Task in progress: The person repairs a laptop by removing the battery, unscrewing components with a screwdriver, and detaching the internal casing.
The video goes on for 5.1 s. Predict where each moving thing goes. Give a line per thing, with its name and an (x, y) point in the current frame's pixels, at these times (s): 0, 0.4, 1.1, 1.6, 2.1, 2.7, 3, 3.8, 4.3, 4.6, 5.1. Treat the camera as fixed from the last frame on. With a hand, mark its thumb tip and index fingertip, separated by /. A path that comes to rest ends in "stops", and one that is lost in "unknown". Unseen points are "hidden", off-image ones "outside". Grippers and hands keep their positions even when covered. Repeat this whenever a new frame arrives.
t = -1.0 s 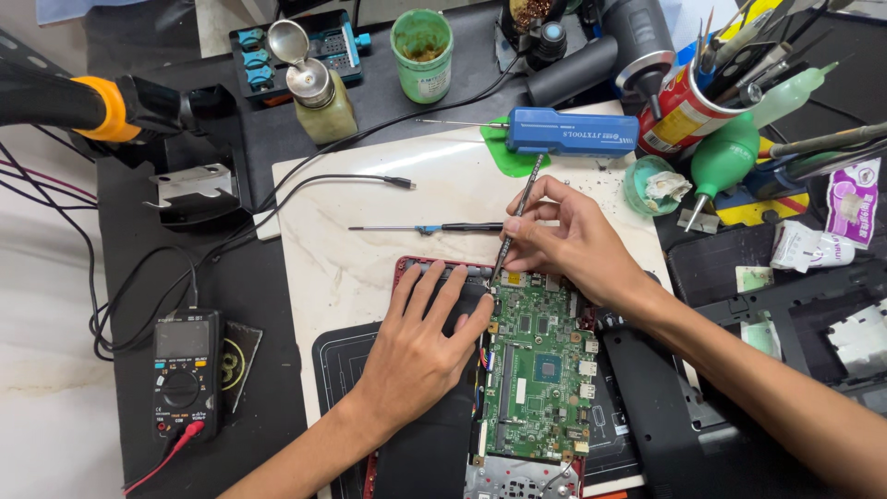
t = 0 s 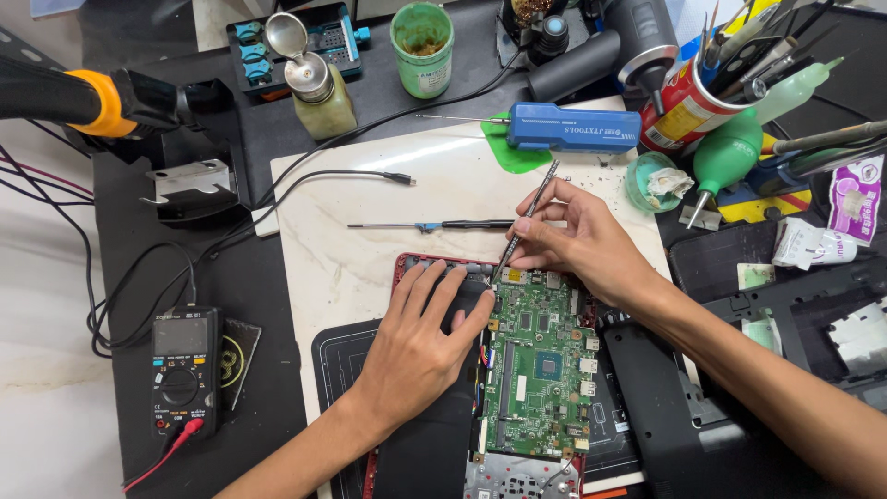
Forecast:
metal tweezers: (527, 219) (533, 222) (539, 225) (541, 210) (530, 265) (527, 268) (528, 263) (544, 265) (501, 295) (497, 294) (492, 296)
left hand: (463, 319)/(484, 292) (464, 319)/(488, 289) (465, 322)/(487, 291) (466, 326)/(485, 293) (461, 329)/(482, 293) (459, 326)/(482, 293) (468, 329)/(484, 292) (463, 336)/(482, 294) (448, 326)/(461, 289) stops
right hand: (524, 223)/(521, 215) (529, 225)/(527, 217) (535, 227)/(535, 219) (533, 230)/(535, 210) (519, 275)/(514, 259) (516, 282)/(514, 267) (518, 276)/(519, 263) (524, 276)/(526, 260) (526, 297)/(499, 287) (529, 293)/(497, 282) (527, 293)/(490, 281)

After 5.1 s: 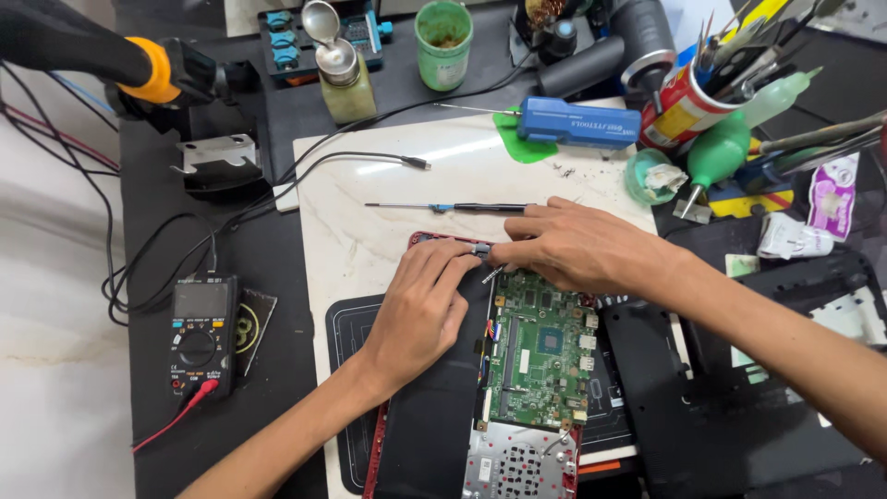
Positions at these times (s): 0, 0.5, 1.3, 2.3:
opened red laptop with green motherboard: (482, 371) (482, 371) (472, 375) (440, 322)
metal tweezers: (498, 270) (617, 387) (627, 420) hidden
left hand: (456, 292)/(472, 257) (536, 269)/(535, 247) (547, 251)/(519, 239) (352, 227)/(356, 238)
right hand: (530, 269)/(496, 256) (606, 405)/(597, 386) (595, 436)/(602, 383) (717, 476)/(700, 350)

